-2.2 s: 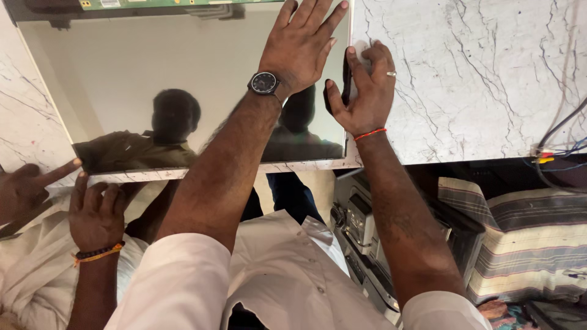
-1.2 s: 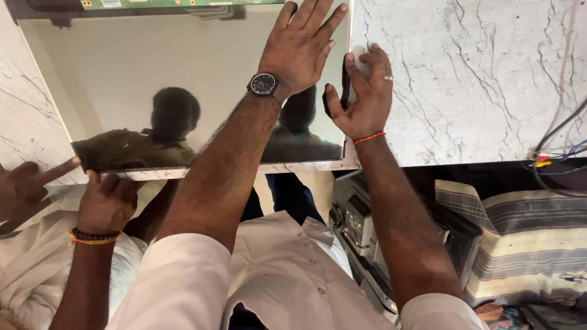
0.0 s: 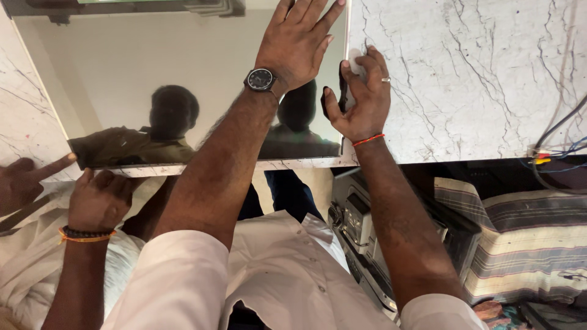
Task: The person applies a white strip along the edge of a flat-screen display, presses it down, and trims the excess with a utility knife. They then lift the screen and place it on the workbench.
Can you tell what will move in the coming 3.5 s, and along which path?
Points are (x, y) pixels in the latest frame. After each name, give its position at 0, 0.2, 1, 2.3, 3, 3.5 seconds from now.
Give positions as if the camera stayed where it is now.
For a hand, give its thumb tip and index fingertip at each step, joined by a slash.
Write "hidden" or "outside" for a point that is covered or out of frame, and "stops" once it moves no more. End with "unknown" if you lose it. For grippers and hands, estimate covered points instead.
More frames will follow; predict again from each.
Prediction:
right hand: (329, 90)/(344, 68) (334, 89)/(348, 79) (331, 91)/(345, 72) (331, 98)/(350, 69) (329, 101)/(345, 87) (327, 101)/(346, 74)

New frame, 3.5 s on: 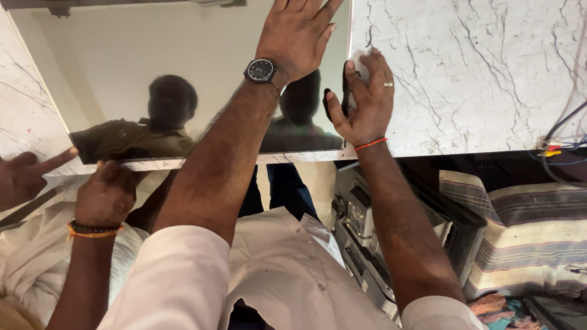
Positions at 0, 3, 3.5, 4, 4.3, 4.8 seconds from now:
left hand: (331, 28)/outside (332, 27)/outside (331, 29)/outside (330, 27)/(331, 3) stops
right hand: (330, 93)/(349, 65) (332, 101)/(349, 77) (335, 110)/(354, 83) (334, 119)/(353, 100) (333, 120)/(346, 109) (334, 122)/(347, 111)

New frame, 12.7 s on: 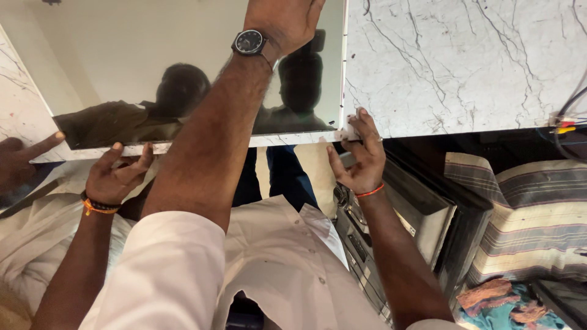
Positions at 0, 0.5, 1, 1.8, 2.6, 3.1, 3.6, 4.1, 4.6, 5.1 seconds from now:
right hand: (333, 145)/(344, 143) (317, 159)/(328, 135) (308, 119)/(332, 73) (367, 88)/(408, 58) (328, 128)/(351, 91) (328, 129)/(348, 95) (328, 128)/(348, 93) (329, 130)/(347, 97) stops

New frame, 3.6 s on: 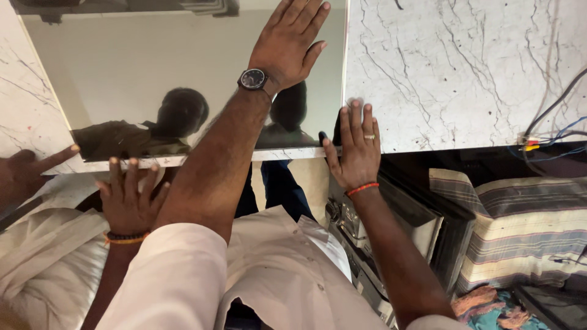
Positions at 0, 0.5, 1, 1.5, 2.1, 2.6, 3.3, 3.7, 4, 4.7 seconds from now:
flat-screen display panel: (194, 67) (192, 68) (192, 68) (192, 68) (191, 70) (195, 71) (219, 78) (192, 70) stops

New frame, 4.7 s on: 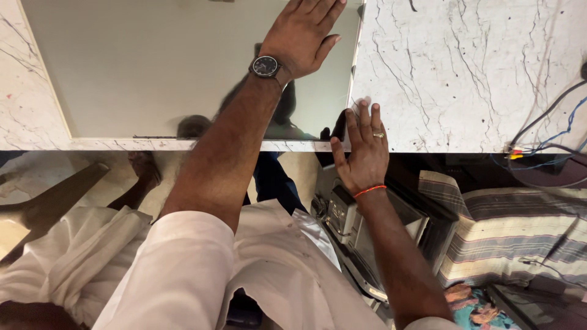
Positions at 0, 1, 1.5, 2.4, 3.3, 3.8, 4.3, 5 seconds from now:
flat-screen display panel: (202, 51) (200, 52) (200, 53) (198, 56) (198, 50) (202, 52) (200, 51) (229, 60)
right hand: (335, 143)/(350, 115) (335, 142)/(351, 113) (332, 142)/(351, 111) (334, 142)/(352, 110) (332, 140)/(352, 108) (332, 131)/(362, 100) (340, 127)/(370, 100) (321, 132)/(339, 98)

